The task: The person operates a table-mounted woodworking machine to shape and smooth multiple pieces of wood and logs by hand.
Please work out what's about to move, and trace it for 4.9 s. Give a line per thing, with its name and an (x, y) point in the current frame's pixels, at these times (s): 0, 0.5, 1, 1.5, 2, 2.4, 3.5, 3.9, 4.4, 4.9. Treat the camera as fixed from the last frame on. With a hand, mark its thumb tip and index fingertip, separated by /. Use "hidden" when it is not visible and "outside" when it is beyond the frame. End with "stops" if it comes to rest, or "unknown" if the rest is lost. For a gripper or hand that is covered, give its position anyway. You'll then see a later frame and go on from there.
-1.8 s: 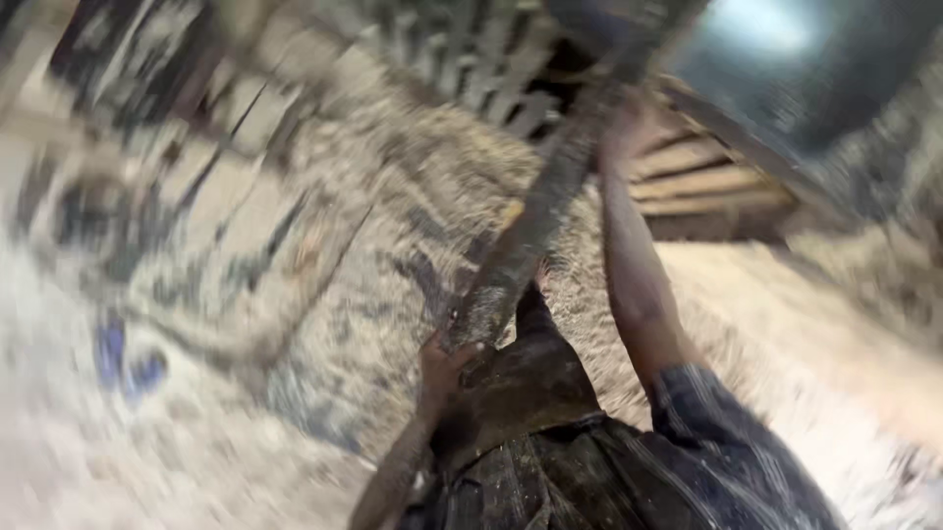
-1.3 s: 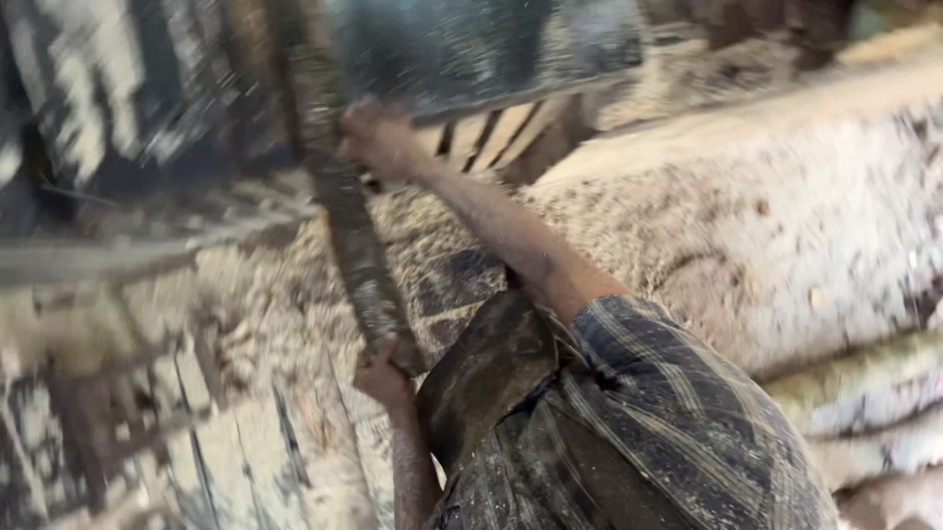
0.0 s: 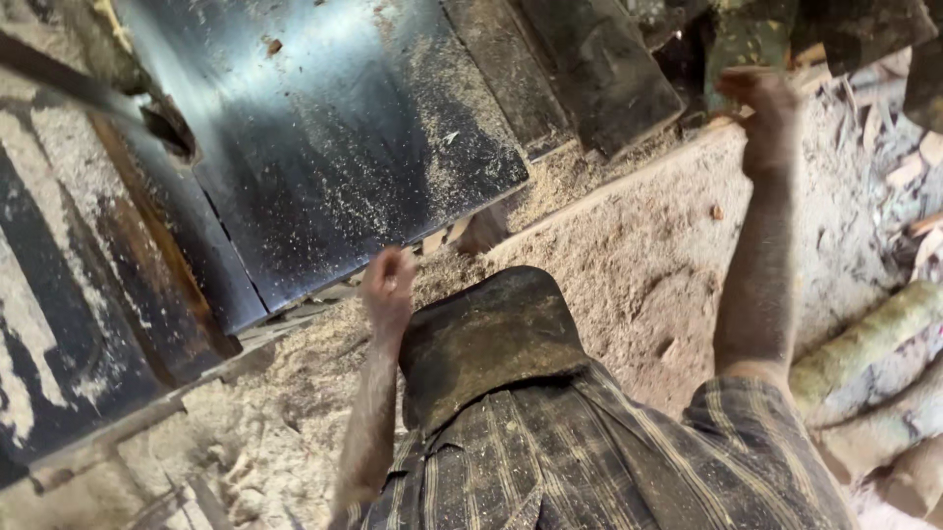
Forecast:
thick greenish-brown log: hidden (553, 52) (461, 167) (399, 184) (383, 269) (379, 263) (280, 215) (209, 181) (170, 153) (174, 110)
left hand: (407, 260)/(403, 251) (593, 137)/(526, 91) (515, 296)/(454, 252) (450, 214)/(454, 203) (492, 367)/(485, 335) (517, 395)/(473, 343) (436, 308)/(414, 294) (389, 244)/(373, 241) (337, 181)/(323, 186) (302, 186)/(287, 181)
right hand: (731, 95)/(723, 108) (584, 123)/(583, 120) (523, 298)/(523, 244) (512, 220)/(470, 178) (540, 379)/(501, 291) (549, 387)/(513, 292) (462, 308)/(432, 215) (415, 241)/(379, 161) (360, 179)/(315, 108) (306, 103)/(267, 44)

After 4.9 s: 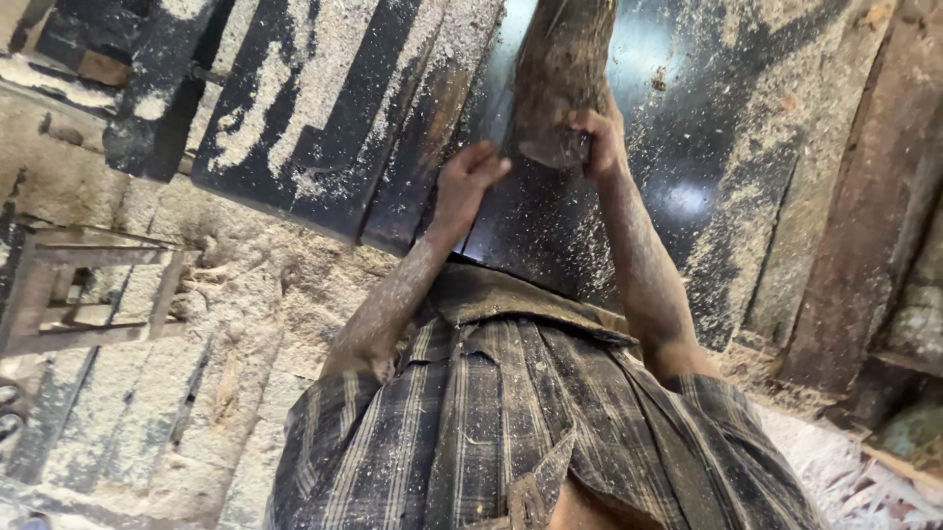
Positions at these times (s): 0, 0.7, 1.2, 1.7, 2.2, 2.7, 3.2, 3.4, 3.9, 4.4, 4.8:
thick greenish-brown log: (561, 77) (626, 14) (626, 14) (652, 235) (513, 428) (521, 403) (531, 366) (528, 357) (531, 267) (545, 151) (551, 74)
left hand: (506, 166)/(493, 148) (484, 181)/(465, 151) (476, 198)/(456, 168) (482, 260)/(472, 234) (463, 462)/(461, 427) (465, 451)/(447, 386) (471, 422)/(460, 360) (474, 399)/(464, 338) (495, 285)/(482, 237) (478, 141)/(476, 115) (449, 95)/(427, 61)
right hand: (575, 124)/(589, 62) (712, 68)/(710, 70) (778, 81)/(777, 81) (623, 188)/(677, 162) (480, 451)/(541, 386) (499, 431)/(534, 387) (513, 397)/(537, 360) (518, 370)/(540, 336) (548, 259)/(567, 235) (578, 143)/(590, 129) (595, 34)/(608, 26)

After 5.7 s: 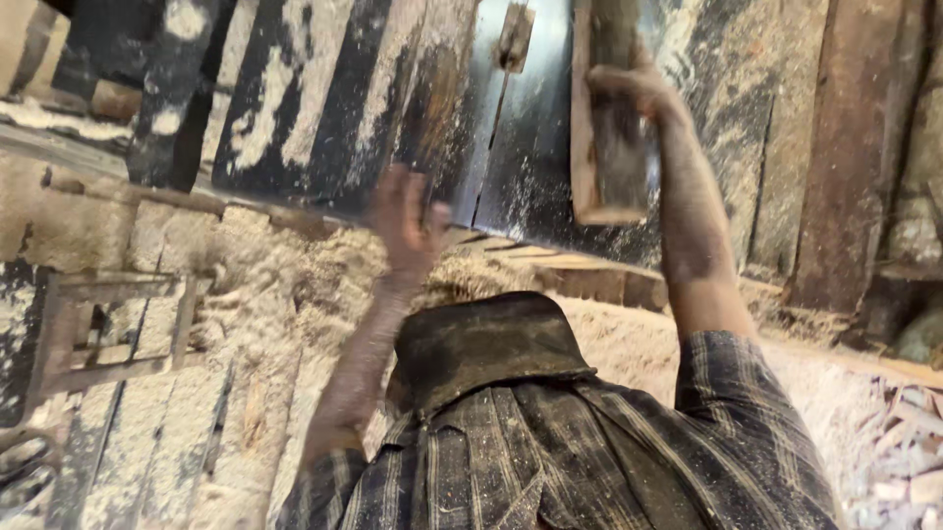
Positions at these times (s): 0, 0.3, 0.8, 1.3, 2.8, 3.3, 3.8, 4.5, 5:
thick greenish-brown log: (613, 106) (570, 196) (490, 258) (492, 225) hidden hidden hidden hidden hidden
slender brown log: hidden hidden hidden hidden hidden (706, 218) (643, 207) (533, 222) (620, 339)
left hand: (446, 205)/(416, 166) (528, 298)/(519, 256) (433, 408)/(425, 337) (439, 381)/(431, 329) (515, 312)/(509, 264) (614, 250)/(586, 183) (668, 272)/(661, 191) (479, 334)/(471, 307) (531, 420)/(519, 360)
right hand: (587, 78)/(641, 23) (537, 212)/(617, 158) (461, 285)/(519, 234) (475, 310)/(525, 231) unknown

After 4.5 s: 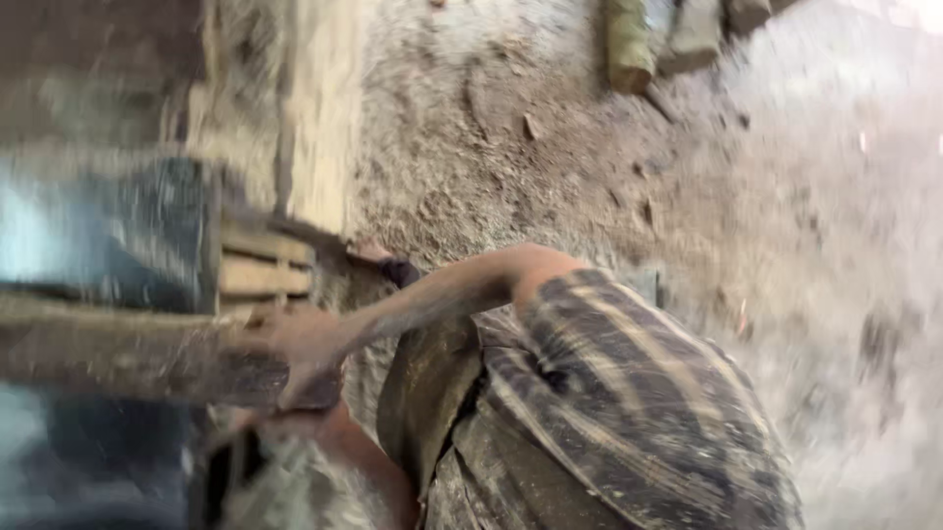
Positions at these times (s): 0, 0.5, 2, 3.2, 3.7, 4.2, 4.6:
slender brown log: (155, 355) (333, 233) (169, 202) (73, 182) (57, 157) (60, 105) (63, 47)
left hand: (296, 385)/(260, 397) (382, 346)/(364, 323) (297, 255)/(255, 261) (95, 203)/(91, 209) (95, 262)/(68, 294) (135, 320)/(100, 341) (163, 316)/(133, 335)
right hand: (270, 350)/(230, 268) (397, 362)/(407, 253) (263, 263)/(245, 181) (43, 161)/(68, 125) outside/(9, 117) (195, 215)/(187, 230) outside

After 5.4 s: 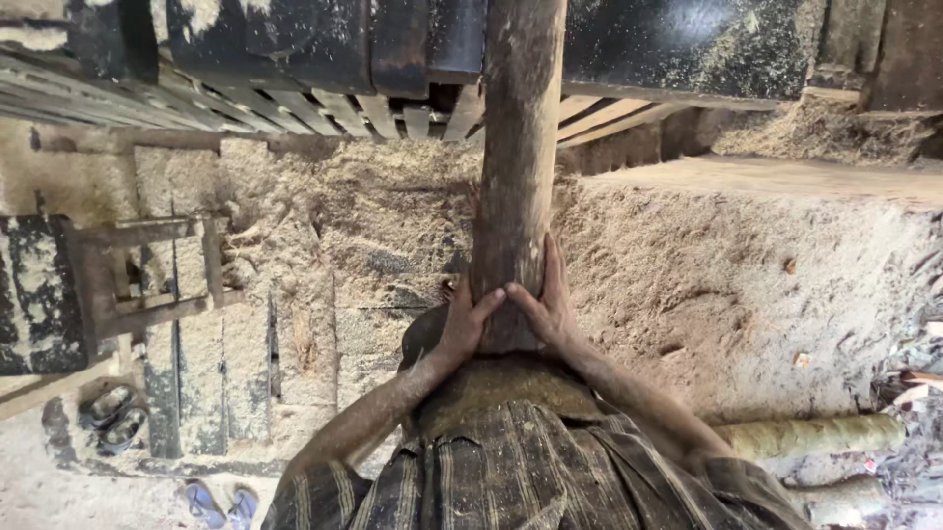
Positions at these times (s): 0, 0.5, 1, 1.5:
slender brown log: (517, 169) (512, 165) (518, 150) (521, 94)
left hand: (502, 291)/(483, 259) (496, 284)/(462, 246) (500, 254)/(468, 217) (497, 165)/(469, 131)
right hand: (509, 291)/(554, 231) (504, 280)/(547, 226) (511, 250)/(551, 203) (516, 159)/(554, 113)

